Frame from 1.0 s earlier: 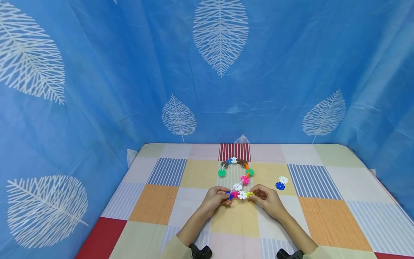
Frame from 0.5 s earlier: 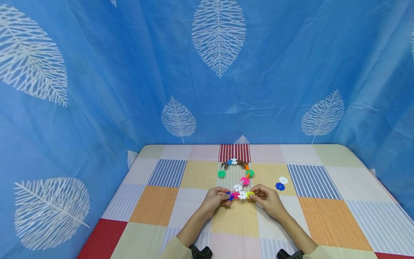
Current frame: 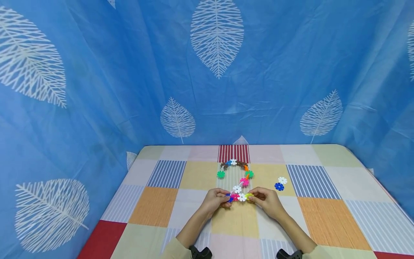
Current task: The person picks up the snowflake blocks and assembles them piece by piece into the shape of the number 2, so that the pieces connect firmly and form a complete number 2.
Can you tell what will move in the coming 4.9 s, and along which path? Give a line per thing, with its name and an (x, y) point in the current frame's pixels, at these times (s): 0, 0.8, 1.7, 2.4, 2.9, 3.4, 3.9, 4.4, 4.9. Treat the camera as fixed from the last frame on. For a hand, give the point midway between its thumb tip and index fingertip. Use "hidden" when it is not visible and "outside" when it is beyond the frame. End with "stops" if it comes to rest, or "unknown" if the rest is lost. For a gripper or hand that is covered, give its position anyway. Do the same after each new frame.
white snowflake block: (282, 181) (282, 181) (282, 181) (281, 180) (276, 181) (254, 196) (250, 198) stops
left hand: (232, 196) (233, 198) (230, 194) (250, 197) (247, 198) (246, 196) (246, 198) (244, 196) (253, 201)
right hand: (250, 197) (250, 199) (248, 200) (287, 176) (277, 180) (255, 194) (252, 196) (261, 188) (278, 188)

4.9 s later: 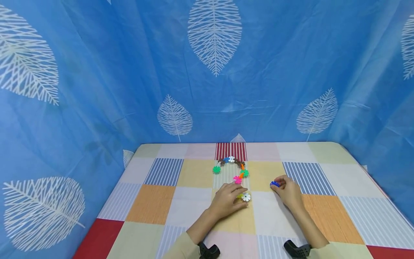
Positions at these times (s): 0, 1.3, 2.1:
blue snowflake block: (275, 184) (251, 194) (253, 193)
left hand: (250, 198) (246, 197) (225, 191)
right hand: (274, 185) (253, 198) (253, 197)

